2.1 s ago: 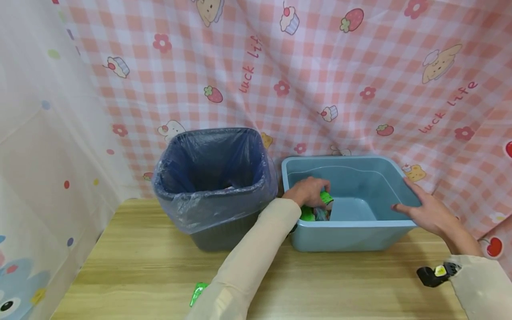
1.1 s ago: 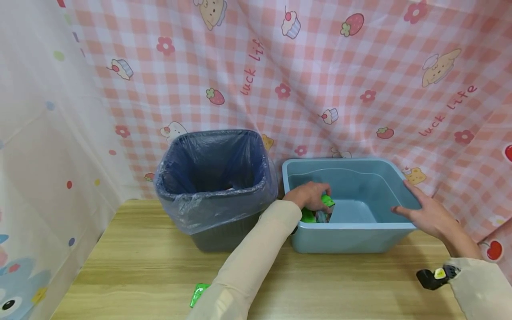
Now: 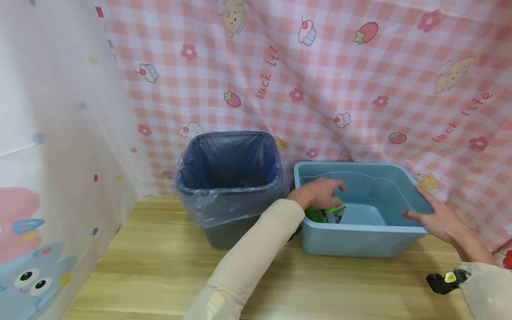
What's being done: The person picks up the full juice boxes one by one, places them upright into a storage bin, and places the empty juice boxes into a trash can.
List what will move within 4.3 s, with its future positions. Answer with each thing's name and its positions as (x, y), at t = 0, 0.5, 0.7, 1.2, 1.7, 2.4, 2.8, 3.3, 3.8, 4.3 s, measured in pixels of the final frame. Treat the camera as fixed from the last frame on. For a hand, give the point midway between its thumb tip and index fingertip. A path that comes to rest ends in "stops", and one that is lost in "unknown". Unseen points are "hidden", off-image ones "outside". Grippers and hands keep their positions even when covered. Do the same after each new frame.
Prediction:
left hand: (338, 197) (336, 199) (335, 201) (328, 209) (315, 217) (278, 231) (258, 247) (242, 266) (231, 282) (235, 286)

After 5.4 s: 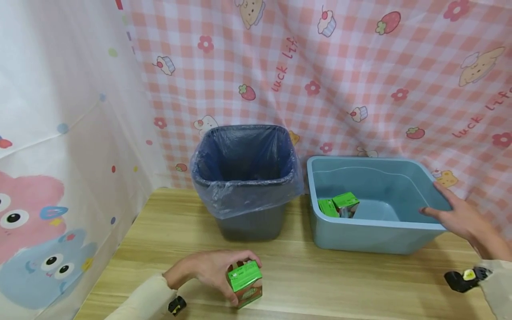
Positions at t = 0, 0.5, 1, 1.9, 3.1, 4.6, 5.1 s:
green and orange juice box: (246, 284) (251, 282) (258, 280) (275, 272) (310, 237) (355, 189) (365, 187)
left hand: (248, 279) (254, 278) (262, 273) (280, 264) (313, 224) (359, 174) (368, 172)

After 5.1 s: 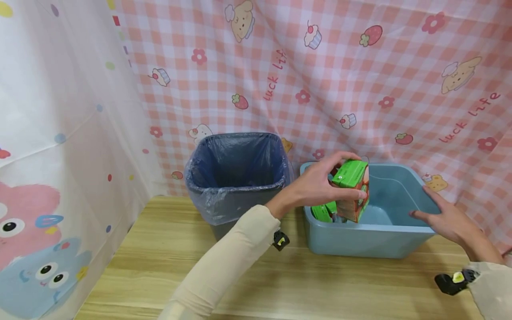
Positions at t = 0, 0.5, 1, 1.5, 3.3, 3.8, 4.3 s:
green and orange juice box: (352, 190) (356, 194) (355, 191) (361, 196) (359, 209) stops
left hand: (356, 176) (360, 180) (360, 179) (366, 187) (362, 208) stops

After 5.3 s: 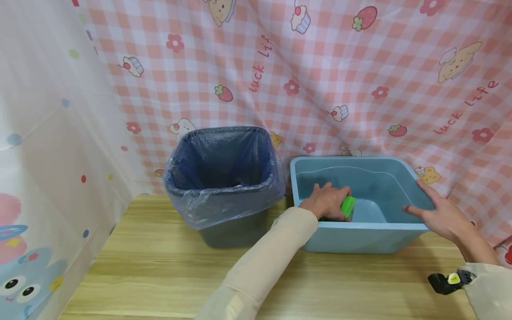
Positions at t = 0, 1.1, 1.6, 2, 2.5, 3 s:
left hand: (344, 207) (349, 209) (354, 199) (354, 195) (353, 190) (350, 189)

